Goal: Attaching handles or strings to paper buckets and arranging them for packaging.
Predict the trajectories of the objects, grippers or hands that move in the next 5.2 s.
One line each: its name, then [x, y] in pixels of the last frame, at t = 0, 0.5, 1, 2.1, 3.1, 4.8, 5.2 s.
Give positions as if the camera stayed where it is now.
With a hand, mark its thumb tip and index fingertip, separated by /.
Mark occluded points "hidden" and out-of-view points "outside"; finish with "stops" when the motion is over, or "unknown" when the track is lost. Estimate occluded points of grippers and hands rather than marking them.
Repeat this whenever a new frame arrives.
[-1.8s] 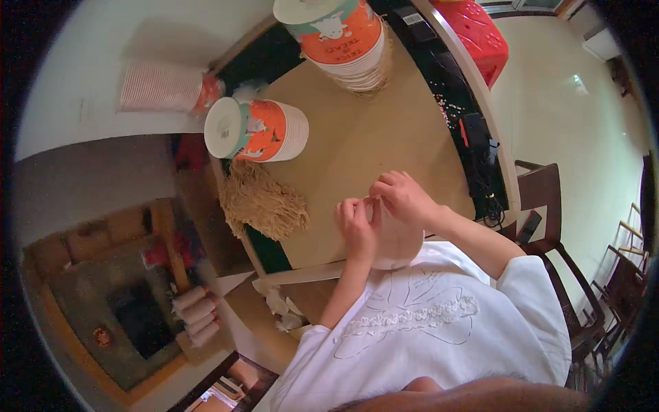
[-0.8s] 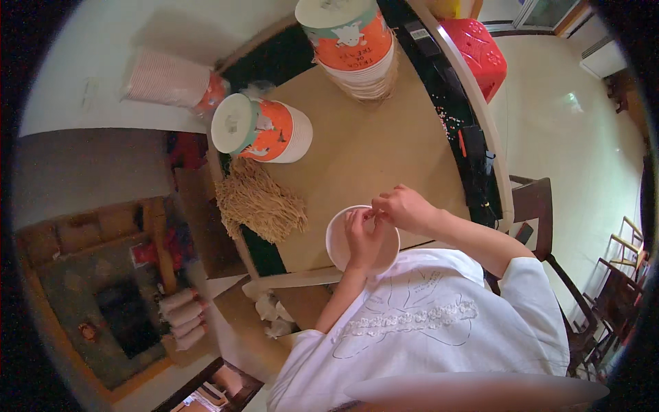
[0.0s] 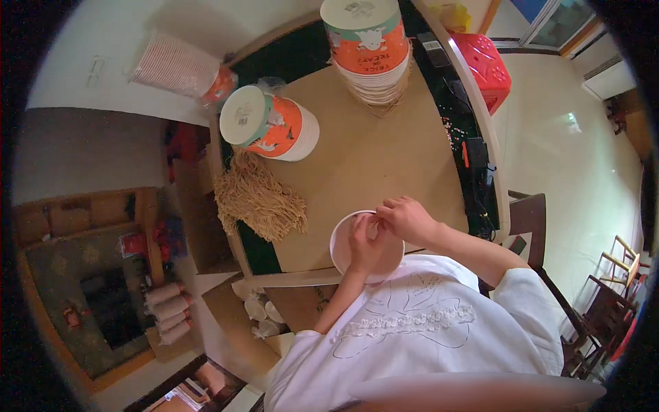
paper bucket with white interior: [367, 247] [363, 244] [356, 240] [392, 244] [410, 216] [418, 217] [419, 216]
left hand: [383, 224]/[378, 220] [382, 222]/[379, 218] [378, 222]/[376, 220] [364, 213]/[359, 210] [368, 215]/[368, 209] [377, 218]/[372, 215] [370, 218]/[367, 216]
right hand: [386, 224]/[384, 218] [387, 225]/[388, 217] [384, 220]/[386, 216] [386, 213]/[379, 211] [379, 217]/[378, 212] [384, 221]/[386, 214] [394, 213]/[394, 207]

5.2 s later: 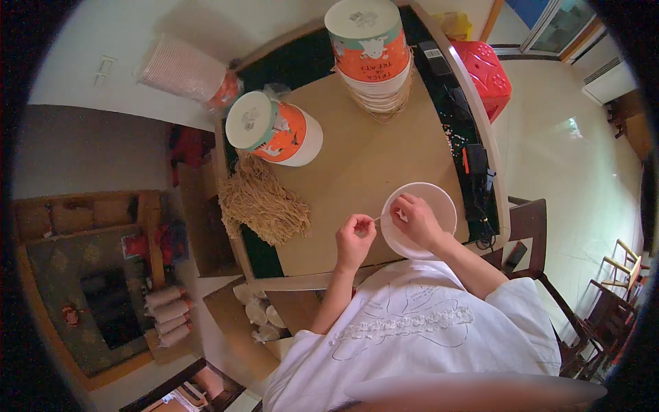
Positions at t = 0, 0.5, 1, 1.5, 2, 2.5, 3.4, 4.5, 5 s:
paper bucket with white interior: [419, 220] [417, 220] [412, 219] [408, 222] [408, 232] [396, 243] [388, 250] [366, 245] [366, 245]
thin tan twine string: [381, 216] [380, 216] [378, 223] [378, 233] [388, 229] [381, 223] [393, 232] [375, 235] [378, 233]
left hand: [372, 223]/[368, 221] [373, 224]/[369, 221] [373, 224]/[374, 221] [378, 236]/[382, 234] [375, 231]/[379, 228] [384, 237]/[378, 224] [383, 237]/[388, 233] [374, 238]/[371, 231] [375, 235]/[374, 232]
right hand: [394, 218]/[395, 212] [392, 217]/[393, 213] [387, 226]/[391, 219] [384, 249]/[383, 242] [416, 204]/[411, 197] [424, 227]/[422, 224] [421, 257]/[420, 252] [383, 235]/[383, 231] [383, 236]/[384, 232]

